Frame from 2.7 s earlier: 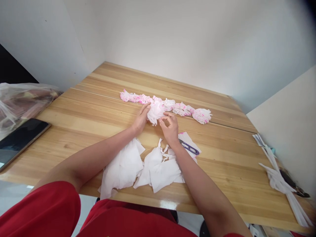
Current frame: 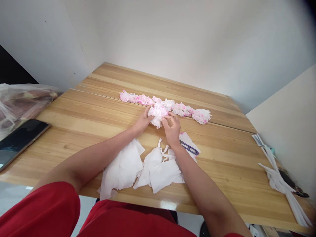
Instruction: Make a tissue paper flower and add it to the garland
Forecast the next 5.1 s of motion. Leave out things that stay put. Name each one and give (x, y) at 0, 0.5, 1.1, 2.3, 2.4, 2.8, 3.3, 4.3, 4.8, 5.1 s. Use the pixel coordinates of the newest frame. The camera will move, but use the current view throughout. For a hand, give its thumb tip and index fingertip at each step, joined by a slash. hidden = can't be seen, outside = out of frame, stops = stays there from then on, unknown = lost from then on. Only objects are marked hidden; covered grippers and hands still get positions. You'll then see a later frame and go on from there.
left hand: (156, 117)/(155, 104) (157, 119)/(159, 106) (158, 119)/(161, 108) (153, 108)/(153, 101) (152, 108)/(153, 101) (155, 115)/(153, 102) (153, 112)/(151, 101) (155, 115)/(156, 104) unknown
right hand: (163, 118)/(162, 119) (161, 119)/(160, 120) (164, 118)/(163, 119) (159, 120)/(158, 120) (158, 121)/(157, 119) (163, 118)/(161, 121) (165, 117)/(163, 118) (166, 117)/(164, 118) (157, 121)/(154, 120) (155, 123)/(153, 118)

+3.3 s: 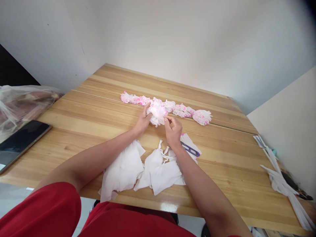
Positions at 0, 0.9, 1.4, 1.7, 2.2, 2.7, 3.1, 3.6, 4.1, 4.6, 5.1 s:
right hand: (166, 119)/(163, 119) (166, 118)/(165, 119) (157, 123)/(154, 121) (155, 124)/(153, 119) (156, 123)/(155, 121) (161, 119)/(160, 122) (161, 120)/(160, 123) (159, 121)/(158, 120) (163, 120)/(161, 121) (168, 119)/(165, 117) (168, 119)/(165, 117)

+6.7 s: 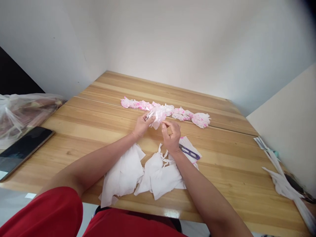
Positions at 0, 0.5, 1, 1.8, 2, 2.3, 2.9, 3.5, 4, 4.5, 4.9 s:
pink and white tissue paper flower: (157, 117) (163, 117) (158, 120) (158, 120) (157, 120) (157, 120) (161, 120) (160, 120) (161, 119) (164, 119) (165, 118)
left hand: (157, 117)/(156, 115) (158, 124)/(163, 116) (156, 115)/(152, 121) (156, 116)/(153, 121) (153, 114)/(150, 121) (153, 113)/(150, 122) (155, 116)/(162, 117) (157, 119)/(158, 120) (154, 116)/(162, 119) (159, 121)/(166, 117) (160, 123)/(166, 117)
right hand: (165, 125)/(162, 122) (163, 123)/(163, 126) (163, 124)/(161, 126) (167, 123)/(163, 126) (169, 123)/(163, 124) (165, 124)/(162, 124) (163, 124)/(163, 130) (163, 123)/(162, 127) (166, 123)/(161, 124) (165, 124)/(162, 127) (165, 124)/(162, 127)

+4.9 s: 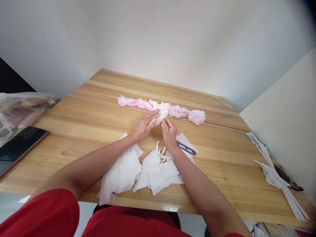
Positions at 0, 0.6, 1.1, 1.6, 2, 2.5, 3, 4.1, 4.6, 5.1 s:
pink and white tissue paper flower: (161, 115) (162, 117) (159, 116) (158, 114) (152, 112) (154, 113) (155, 113) (153, 112) (152, 112) (156, 113)
left hand: (157, 120)/(163, 115) (158, 121)/(164, 115) (155, 117)/(160, 113) (156, 123)/(164, 119) (147, 113)/(149, 111) (149, 113)/(151, 107) (149, 114)/(151, 110) (150, 113)/(151, 110) (150, 113)/(151, 107) (155, 118)/(153, 113)
right hand: (162, 121)/(159, 124) (163, 119)/(163, 128) (168, 118)/(164, 122) (164, 119)/(165, 126) (170, 117)/(166, 118) (160, 120)/(159, 118) (158, 122)/(159, 114) (164, 120)/(165, 111) (159, 122)/(156, 116) (156, 123)/(157, 116)

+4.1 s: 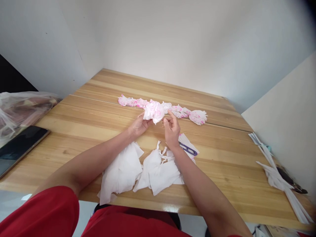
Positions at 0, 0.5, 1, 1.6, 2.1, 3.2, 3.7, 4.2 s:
pink and white tissue paper flower: (154, 112) (153, 112) (157, 114) (161, 116) (161, 115) (165, 113) (163, 116) (164, 119)
left hand: (151, 113)/(152, 110) (151, 113)/(152, 107) (156, 118)/(154, 113) (160, 123)/(153, 111) (160, 123)/(155, 105) (161, 120)/(160, 122) (161, 123)/(156, 128) (162, 125)/(156, 130)
right hand: (164, 120)/(166, 111) (160, 122)/(156, 116) (156, 123)/(158, 116) (159, 122)/(159, 119) (160, 121)/(160, 119) (166, 118)/(163, 118) (158, 122)/(157, 127) (159, 123)/(159, 127)

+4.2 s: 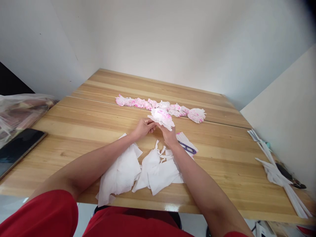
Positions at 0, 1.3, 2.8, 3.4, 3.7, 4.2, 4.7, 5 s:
pink and white tissue paper flower: (162, 118) (157, 116) (154, 118) (103, 95) (107, 100) (109, 100) (110, 101) (113, 103)
left hand: (160, 124)/(154, 129) (151, 122)/(150, 124) (152, 112)/(152, 112) (99, 94)/(97, 84) (102, 99)/(100, 88) (102, 100)/(103, 87) (103, 101)/(105, 89) (106, 101)/(108, 89)
right hand: (156, 122)/(157, 126) (159, 121)/(159, 117) (158, 121)/(158, 116) (158, 119)/(156, 115) (160, 118)/(159, 115) (131, 100)/(128, 92) (123, 105)/(120, 99) (129, 104)/(120, 103)

